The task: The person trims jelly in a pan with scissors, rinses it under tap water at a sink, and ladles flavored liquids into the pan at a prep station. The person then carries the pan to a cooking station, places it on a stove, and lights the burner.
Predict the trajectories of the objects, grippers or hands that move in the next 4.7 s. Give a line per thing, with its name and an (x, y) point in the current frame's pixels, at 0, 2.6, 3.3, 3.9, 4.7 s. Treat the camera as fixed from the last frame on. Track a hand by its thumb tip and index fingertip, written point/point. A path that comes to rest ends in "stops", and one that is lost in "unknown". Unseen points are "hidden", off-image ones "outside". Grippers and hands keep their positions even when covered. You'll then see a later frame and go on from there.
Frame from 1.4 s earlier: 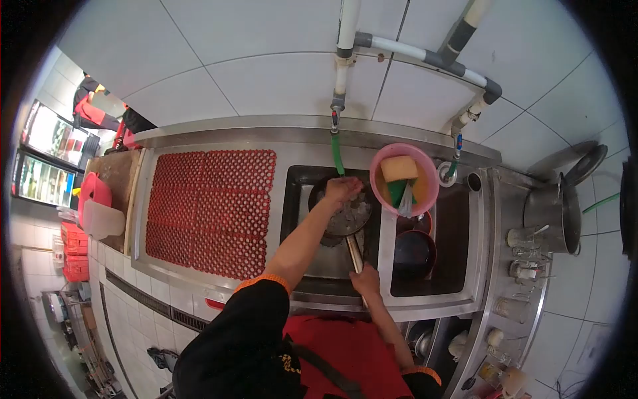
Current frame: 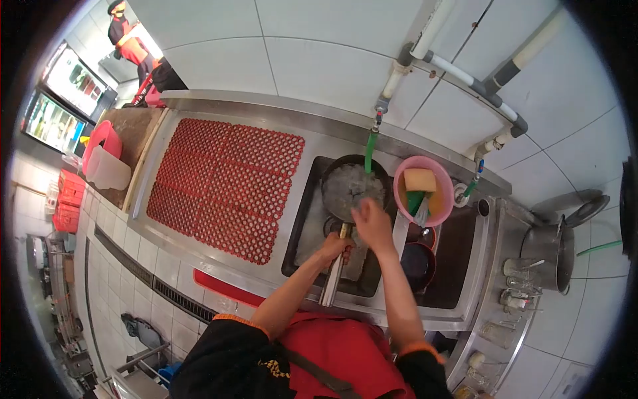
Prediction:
black saucepan with steel handle, holding jelly: (355, 192) (345, 204) (347, 208) (356, 259) (392, 296)
left hand: (354, 243)/(350, 246) (341, 254)/(337, 253) (334, 258)/(330, 256) (337, 309)/(333, 308) (363, 335)/(360, 334)
right hand: (350, 215)/(366, 201) (335, 210)/(336, 192) (375, 125)/(374, 114) (348, 265)/(345, 237) (382, 306)/(385, 279)

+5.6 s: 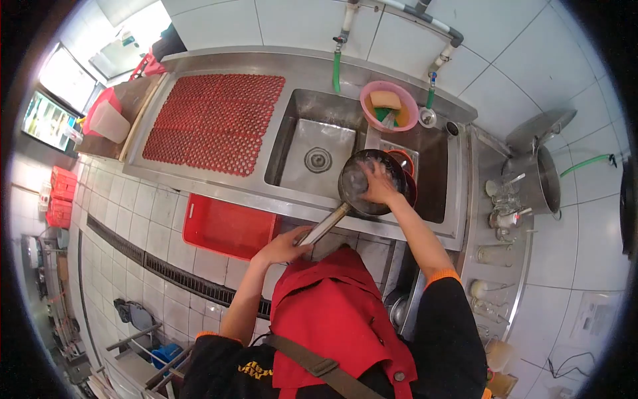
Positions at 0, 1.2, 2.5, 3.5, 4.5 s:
left hand: (311, 247)/(312, 228) (366, 179)/(358, 182) (349, 180)/(349, 174) (316, 246)/(306, 234) (314, 245)/(306, 233)
right hand: (359, 194)/(361, 164) (366, 183)/(363, 182) (360, 180)/(360, 161) (366, 183)/(365, 172) (364, 191)/(354, 169)

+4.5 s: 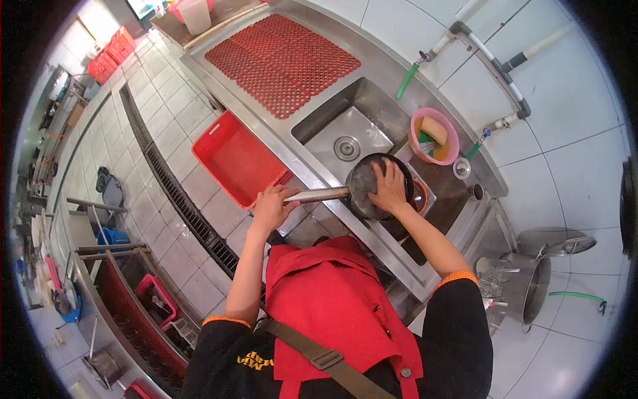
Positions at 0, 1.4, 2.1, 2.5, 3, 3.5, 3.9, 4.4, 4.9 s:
black saucepan with steel handle, holding jelly: (378, 187) (380, 186) (377, 187) (378, 187) (379, 186) (381, 186) (377, 186) (347, 199) (360, 195)
left hand: (298, 204)/(298, 190) (298, 204)/(297, 189) (297, 205)/(297, 190) (298, 206)/(298, 191) (297, 207)/(297, 193) (299, 204)/(298, 191) (301, 205)/(300, 193) (274, 206)/(268, 196) unknown
right hand: (370, 190)/(373, 164) (359, 196)/(359, 184) (366, 196)/(370, 164) (361, 186)/(362, 176) (373, 190)/(380, 184) (353, 182)/(354, 175) (368, 187)/(383, 160) (375, 158)/(377, 150) unknown

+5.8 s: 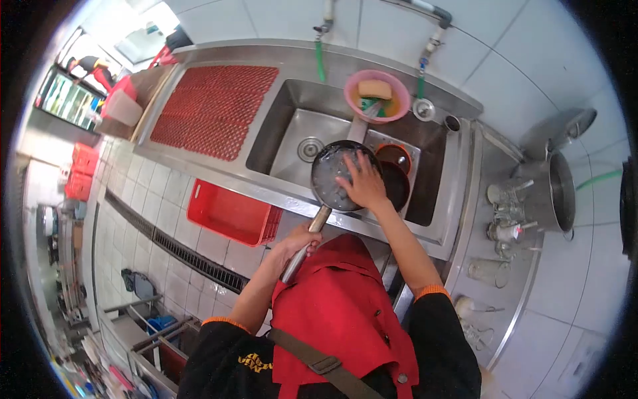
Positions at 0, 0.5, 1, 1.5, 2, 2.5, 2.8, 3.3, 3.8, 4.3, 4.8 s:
black saucepan with steel handle, holding jelly: (344, 178) (346, 180) (352, 179) (355, 179) (354, 183) (356, 183) (361, 182) (374, 179) (380, 176) (382, 175) (398, 161)
left hand: (322, 238)/(319, 235) (333, 247)/(327, 240) (337, 245)/(334, 241) (342, 244)/(339, 238) (338, 246)/(333, 245) (344, 247)/(338, 245) (348, 246)/(345, 242) (359, 241)/(352, 240) (363, 235)/(357, 233) (368, 233)/(359, 226) (379, 218)/(368, 209)

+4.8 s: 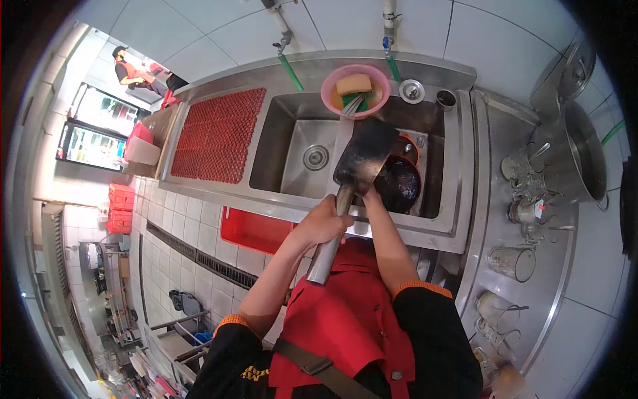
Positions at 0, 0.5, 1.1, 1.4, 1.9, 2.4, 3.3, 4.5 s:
black saucepan with steel handle, holding jelly: (365, 156) (385, 126) (336, 161) (338, 164) (356, 179) (281, 231) outside outside
left hand: (351, 220)/(343, 212) (351, 207)/(336, 177) (347, 227)/(338, 196) (357, 227)/(348, 198) (369, 227)/(364, 192) (324, 252)/(325, 218) outside outside

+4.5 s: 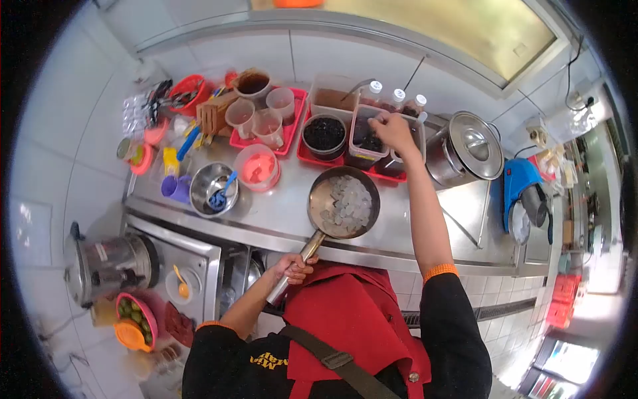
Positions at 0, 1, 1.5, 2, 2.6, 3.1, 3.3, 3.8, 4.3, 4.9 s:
long steel ladle: (375, 132) (399, 134) (390, 232) (388, 192) (383, 146) (397, 141) (398, 167) (415, 176) (480, 141) (505, 152)
left hand: (303, 264)/(308, 261) (305, 242)/(298, 236) (294, 240)/(290, 232) (213, 250)/(212, 242) (273, 239)/(274, 229) (284, 248)/(282, 235) (290, 250)/(284, 237) (290, 251)/(283, 240) stops
right hand: (374, 122)/(379, 126) (445, 124)/(431, 129) (403, 263)/(399, 253) (421, 182)/(420, 172) (408, 138)/(399, 145) (442, 133)/(430, 138) (442, 169)/(431, 170) (449, 241)/(443, 225) (517, 304)/(513, 254) (536, 337)/(545, 284)

